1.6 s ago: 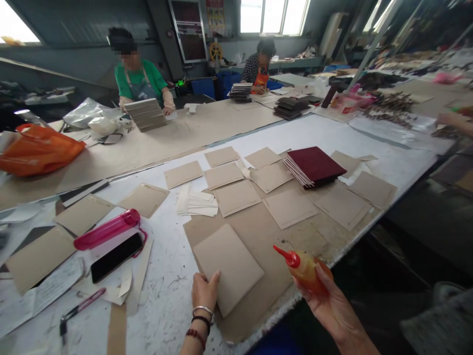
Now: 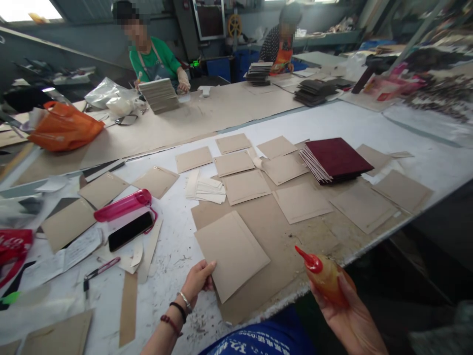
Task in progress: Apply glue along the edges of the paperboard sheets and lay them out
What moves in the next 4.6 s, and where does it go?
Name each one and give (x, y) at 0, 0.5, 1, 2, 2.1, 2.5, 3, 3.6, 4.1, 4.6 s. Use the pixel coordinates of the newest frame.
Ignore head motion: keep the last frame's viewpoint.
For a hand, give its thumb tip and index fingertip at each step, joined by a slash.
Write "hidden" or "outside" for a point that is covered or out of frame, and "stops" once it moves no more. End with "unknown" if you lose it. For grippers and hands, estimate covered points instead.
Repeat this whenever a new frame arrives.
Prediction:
glue bottle with red nozzle: (326, 278) (321, 274) (327, 277) hidden hidden hidden (310, 275) (314, 264) (316, 277) (322, 308)
grey-brown paperboard sheet: (232, 253) (215, 266) (223, 260) (212, 252) (207, 252) (210, 260) (203, 276) (186, 313) (178, 307) (170, 297)
left hand: (219, 260)/(212, 273) (202, 266)/(198, 271) (206, 259)/(197, 277) (191, 240)/(191, 246) (185, 239)/(188, 246) (187, 262)/(194, 253) unknown

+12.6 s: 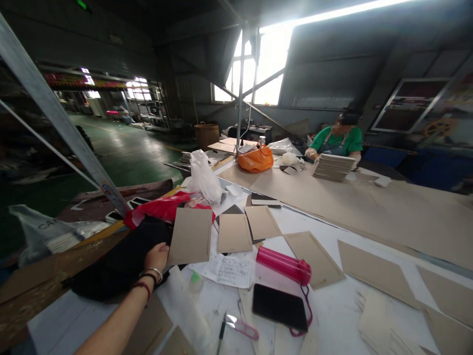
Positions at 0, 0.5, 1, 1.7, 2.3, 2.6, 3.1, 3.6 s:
grey-brown paperboard sheet: (191, 236) (198, 246) stops

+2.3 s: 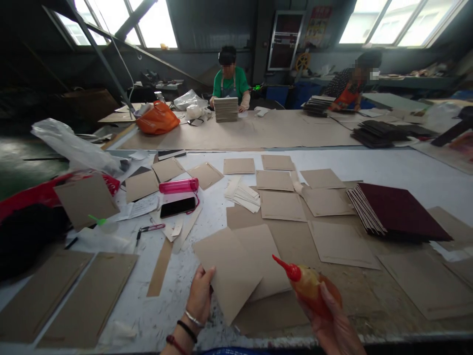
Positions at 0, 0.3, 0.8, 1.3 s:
glue bottle with red nozzle: (313, 289) (315, 264) (321, 245) (317, 242)
grey-brown paperboard sheet: (227, 272) (212, 274) (196, 281) (187, 283)
left hand: (218, 266)/(216, 262) (199, 257)/(198, 240) (187, 257)/(193, 235) (185, 252)/(192, 227)
right hand: (321, 284)/(316, 275) (322, 262)/(331, 247) (318, 246)/(342, 223) (315, 241)/(340, 220)

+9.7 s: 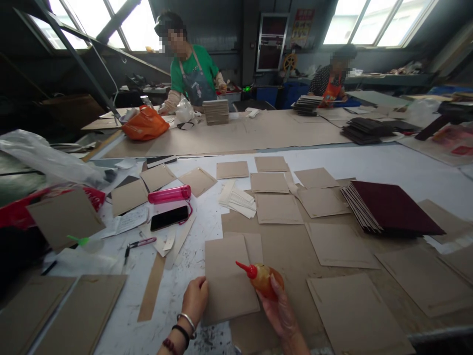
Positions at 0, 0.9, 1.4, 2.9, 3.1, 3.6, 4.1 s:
glue bottle with red nozzle: (265, 280) (268, 282) (278, 278) (258, 274) (256, 273) (251, 280) (260, 282)
grey-brown paperboard sheet: (228, 278) (233, 273) (215, 285) (213, 292) (216, 292) (219, 291) (207, 305)
left hand: (210, 282)/(215, 285) (224, 271)/(219, 271) (206, 282)/(205, 285) (193, 291)/(191, 285) (212, 303)/(195, 278) (201, 306)/(198, 285) (197, 292)/(204, 282)
right hand: (273, 277)/(266, 270) (274, 278)/(268, 271) (281, 274)/(288, 265) (263, 268)/(261, 264) (261, 268)/(258, 263) (257, 273)/(254, 267) (268, 274)/(263, 267)

